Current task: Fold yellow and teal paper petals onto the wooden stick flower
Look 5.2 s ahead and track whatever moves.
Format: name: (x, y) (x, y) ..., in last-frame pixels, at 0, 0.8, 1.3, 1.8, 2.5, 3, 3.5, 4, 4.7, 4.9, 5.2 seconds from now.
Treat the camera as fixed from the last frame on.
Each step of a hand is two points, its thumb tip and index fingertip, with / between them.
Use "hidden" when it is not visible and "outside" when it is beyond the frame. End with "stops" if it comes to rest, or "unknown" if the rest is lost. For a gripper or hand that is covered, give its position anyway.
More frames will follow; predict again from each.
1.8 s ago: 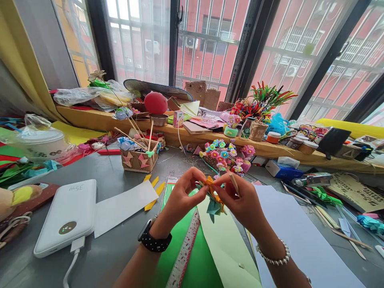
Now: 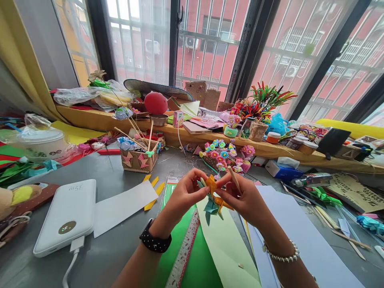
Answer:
wooden stick: (242, 197) (244, 197) (243, 197) (244, 197) (242, 195) (237, 192) (234, 190) (235, 191) (245, 194) (245, 195) (241, 196)
left hand: (214, 188)/(207, 183) (214, 190)/(208, 182) (215, 190)/(207, 185) (214, 191)/(208, 185) (214, 189)/(209, 185) (214, 188)/(209, 184) (213, 186)/(209, 181) (213, 188)/(209, 181) (216, 195)/(222, 193) (215, 192)/(222, 193) (213, 197)/(215, 200)
right hand: (216, 191)/(218, 190) (216, 193)/(220, 192) (216, 190)/(219, 190) (216, 192)/(220, 191) (216, 190)/(218, 191) (218, 188)/(216, 188) (216, 189)/(211, 179) (217, 187)/(213, 188) (219, 187)/(219, 186) (218, 185)/(219, 183) (216, 193)/(212, 188)

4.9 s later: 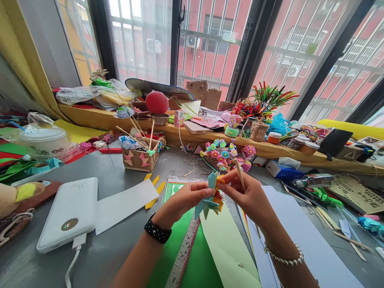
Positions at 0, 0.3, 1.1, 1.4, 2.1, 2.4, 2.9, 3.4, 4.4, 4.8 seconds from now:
yellow and teal paper flower: (212, 198) (210, 200) (207, 198) (206, 198) (208, 197) (207, 195) (207, 200) (203, 204) stops
wooden stick: (246, 194) (241, 196) (240, 195) (237, 195) (236, 194) (235, 195) (239, 198) (235, 200) (236, 209) (237, 212)
left hand: (216, 192)/(223, 193) (214, 196)/(216, 200) (210, 189)/(214, 196) (211, 189)/(215, 196) (213, 189)/(216, 194) (213, 187)/(215, 194) (202, 177)/(210, 190) (209, 188)/(208, 189) (209, 182)/(206, 186) (207, 182)/(206, 188)
right hand: (219, 184)/(220, 183) (217, 192)/(213, 187) (215, 190)/(212, 190) (216, 191)/(213, 190) (217, 191)/(212, 188) (218, 189)/(211, 189) (215, 193)/(207, 193) (213, 195)/(203, 193) (215, 195)/(207, 194) (215, 199)/(207, 196)

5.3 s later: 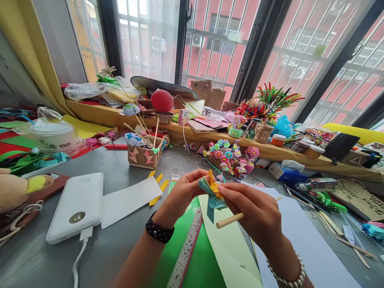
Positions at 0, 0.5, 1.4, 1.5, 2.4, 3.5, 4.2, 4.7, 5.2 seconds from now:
yellow and teal paper flower: (212, 194) (212, 194) (222, 179) (222, 179) (223, 169) (223, 176) (222, 174) (225, 175) (221, 178)
wooden stick: (247, 214) (249, 215) (258, 198) (255, 198) (257, 198) (268, 223) (266, 215) (265, 204) (255, 191)
left hand: (212, 178)/(211, 182) (213, 176)/(211, 183) (214, 188)/(226, 182) (216, 189)/(227, 185) (221, 185)/(214, 174) (217, 192)/(216, 190) (217, 191)/(218, 189) (221, 192)/(220, 192) (221, 184)/(218, 179)
right hand: (226, 197)/(218, 193) (227, 198)/(219, 194) (228, 186)/(231, 183) (228, 184)/(231, 186) (230, 184)/(230, 187) (230, 197)/(231, 203) (230, 195)/(232, 199) (234, 192)/(233, 196) (225, 184)/(229, 189)

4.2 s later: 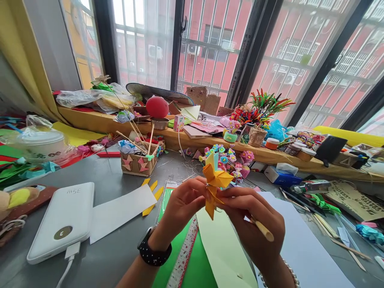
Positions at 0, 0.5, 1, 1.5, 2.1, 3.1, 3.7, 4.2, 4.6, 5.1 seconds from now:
yellow and teal paper flower: (214, 182) (217, 183) (214, 185) (216, 188) (214, 209) (207, 203) (212, 199) (214, 200) (215, 205) (214, 206)
wooden stick: (256, 223) (256, 212) (248, 198) (248, 204) (250, 201) (251, 202) (248, 202) stops
left hand: (209, 200)/(210, 198) (213, 200)/(212, 201) (214, 192)/(210, 187) (217, 199)/(215, 180) (219, 200)/(220, 194) (206, 184)/(204, 184) (213, 189)/(210, 186) (215, 189)/(211, 186) (217, 193)/(213, 190) (218, 193)/(214, 191)
right hand: (222, 203)/(223, 208) (227, 200)/(225, 205) (218, 192)/(223, 197) (224, 186)/(223, 177) (221, 192)/(219, 189) (229, 180)/(232, 189) (221, 200)/(214, 188) (222, 193)/(219, 192) (220, 197)/(218, 195) (222, 198)/(215, 196)

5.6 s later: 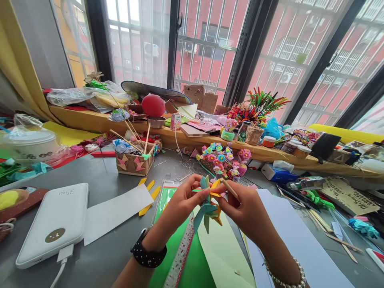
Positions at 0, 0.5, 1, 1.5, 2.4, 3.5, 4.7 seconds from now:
yellow and teal paper flower: (209, 202) (208, 202) (208, 202) (208, 201) (213, 208) (218, 181) (220, 182)
wooden stick: (239, 200) (241, 199) (238, 202) (238, 205) (244, 204) (250, 192) (253, 190)
left hand: (213, 189)/(208, 189) (214, 190)/(208, 190) (211, 185)/(207, 190) (211, 189)/(214, 185) (210, 195)/(207, 195) (211, 200)/(216, 199) (213, 204)/(219, 204)
right hand: (221, 200)/(214, 200) (220, 199)/(213, 199) (219, 197)/(211, 200) (220, 193)/(209, 194) (219, 199)/(210, 201) (226, 182)/(224, 187) (229, 183)/(227, 186)

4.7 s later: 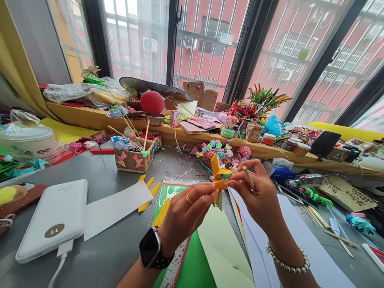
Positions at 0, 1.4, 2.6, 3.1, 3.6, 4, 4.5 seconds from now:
yellow and teal paper flower: (219, 178) (219, 178) (207, 183) (200, 188) (204, 191) (197, 195) (196, 195)
wooden stick: (252, 186) (252, 186) (243, 193) (234, 201) (239, 215) (231, 218) (228, 221)
left hand: (212, 200)/(218, 201) (210, 200)/(218, 201) (195, 172)/(202, 169) (199, 175)/(206, 172) (205, 181)/(210, 179) (206, 179)/(206, 181) (203, 175)/(207, 180)
right hand: (228, 180)/(226, 182) (228, 178)/(227, 181) (215, 196)/(216, 191) (205, 205)/(209, 196) (216, 194)/(210, 189) (209, 201)/(201, 192) (207, 203)/(201, 208)

